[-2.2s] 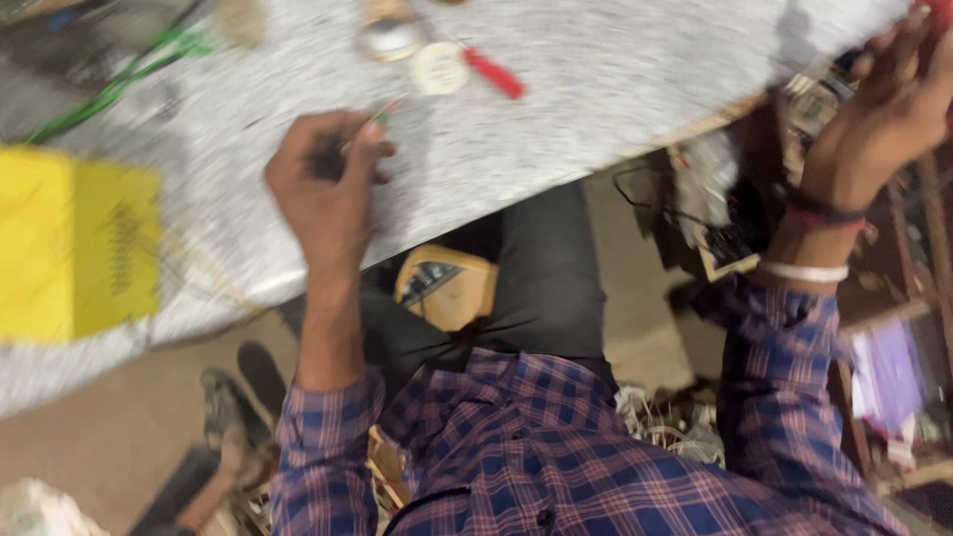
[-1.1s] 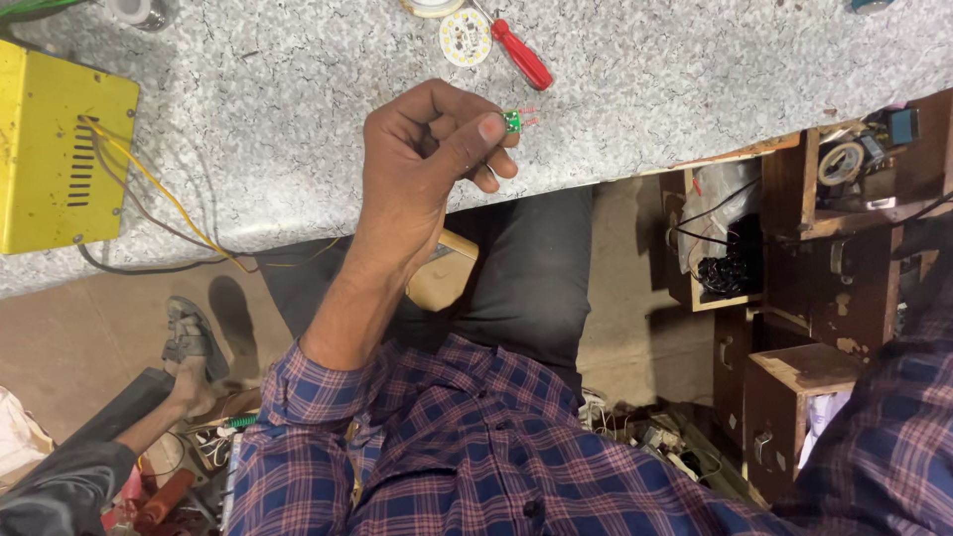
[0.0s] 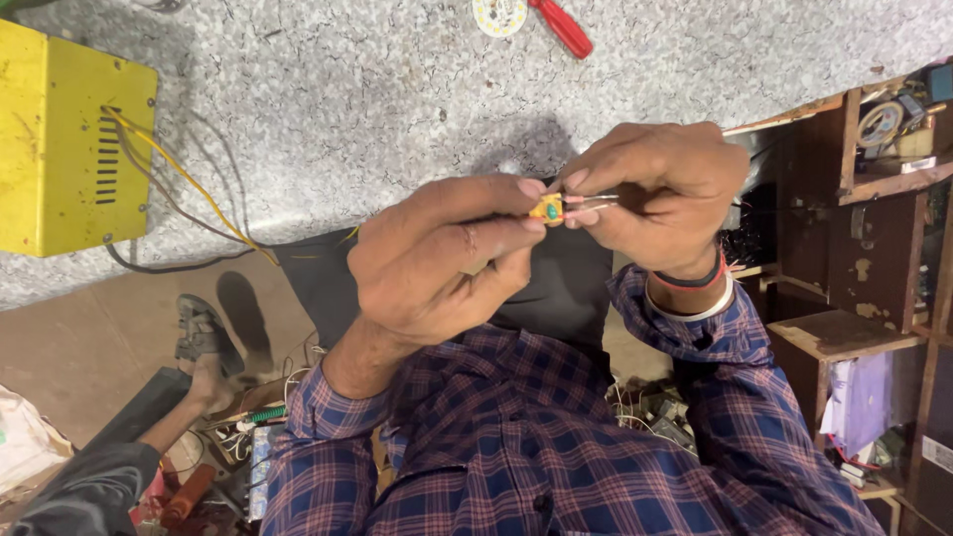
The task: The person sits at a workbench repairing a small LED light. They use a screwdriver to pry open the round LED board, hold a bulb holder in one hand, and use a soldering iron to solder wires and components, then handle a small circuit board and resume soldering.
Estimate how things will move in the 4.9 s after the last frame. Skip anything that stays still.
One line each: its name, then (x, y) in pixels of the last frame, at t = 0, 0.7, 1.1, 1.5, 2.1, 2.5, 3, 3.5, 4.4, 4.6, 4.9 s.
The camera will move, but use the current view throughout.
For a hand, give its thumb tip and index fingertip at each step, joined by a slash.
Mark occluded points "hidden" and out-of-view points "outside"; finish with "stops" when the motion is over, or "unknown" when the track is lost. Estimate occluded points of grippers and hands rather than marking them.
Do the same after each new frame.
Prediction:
small green circuit board with leads: (548, 210) (557, 241) (553, 249) (555, 251) (555, 248) (558, 244) (544, 211) (515, 115) (495, 112) stops
left hand: (539, 226)/(531, 222) (561, 285)/(550, 278) (551, 297)/(543, 293) (554, 296)/(545, 296) (549, 293)/(541, 295) (551, 288)/(539, 291) (548, 252)/(536, 254) (484, 129)/(489, 104) (465, 123)/(468, 113) (466, 121)/(466, 102) (494, 138)/(485, 139)
right hand: (571, 204)/(579, 175) (577, 243)/(592, 211) (576, 254)/(597, 230) (585, 243)/(606, 224) (589, 246)/(602, 216) (586, 228)/(604, 200) (552, 234)/(576, 212) (543, 119)/(550, 110) (521, 105)/(524, 107) (512, 106)/(520, 82) (497, 115)/(517, 51)

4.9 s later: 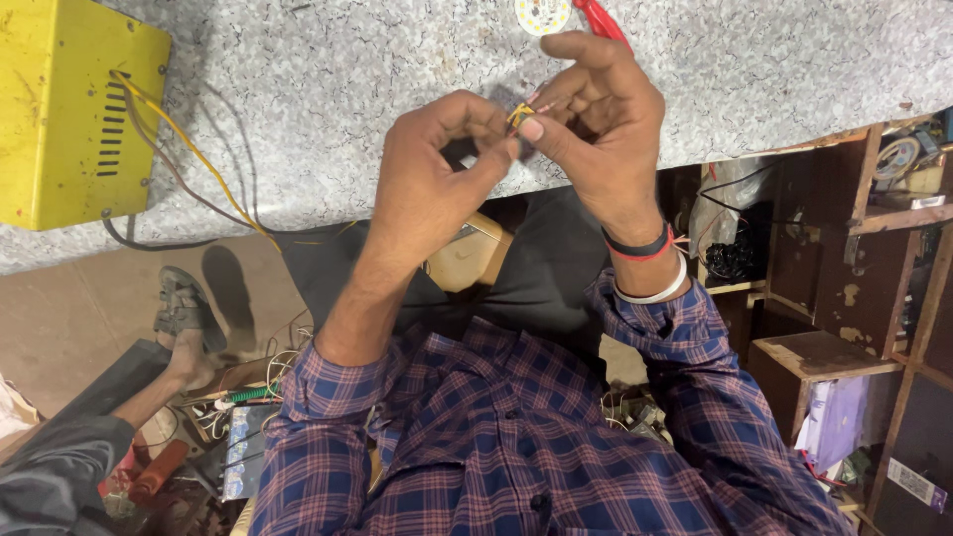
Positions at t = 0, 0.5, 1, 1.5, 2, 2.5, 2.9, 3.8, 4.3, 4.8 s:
small green circuit board with leads: (520, 116) (523, 130) (532, 135) (578, 252) (579, 272) (554, 198) (544, 186) (517, 70) (510, 60) (461, 63)
left hand: (519, 140)/(509, 139) (511, 146)/(503, 151) (520, 147)/(503, 138) (553, 254)/(550, 254) (554, 269)/(555, 281) (550, 214)/(529, 199) (533, 195)/(509, 182) (511, 97)/(506, 65) (493, 75)/(492, 66) (453, 69)/(443, 72)
right hand: (523, 116)/(551, 52) (527, 139)/(535, 88) (546, 146)/(557, 128) (616, 249)/(649, 193) (626, 274)/(652, 218) (590, 205)/(608, 180) (555, 229)/(577, 212) (529, 86)/(535, 66) (521, 82)/(527, 62) outside

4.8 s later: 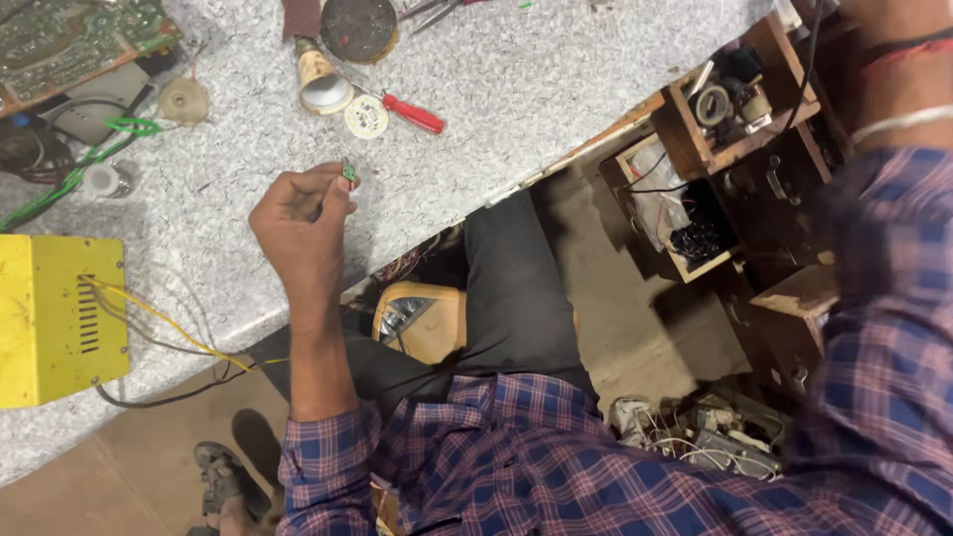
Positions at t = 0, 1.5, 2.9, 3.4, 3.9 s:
small green circuit board with leads: (350, 174) (351, 140) (344, 148) (342, 152) (345, 168)
red-handled soldering iron: hidden (489, 101) (479, 113) (469, 134) (469, 138)
left hand: (346, 181)/(338, 185) (349, 154)/(344, 155) (347, 165)/(341, 162) (346, 164)/(337, 168) (342, 169)/(331, 180)
right hand: (807, 10)/outside (528, 95)/(513, 91) (522, 101)/(502, 106) (505, 149)/(493, 119) (501, 152)/(490, 121)

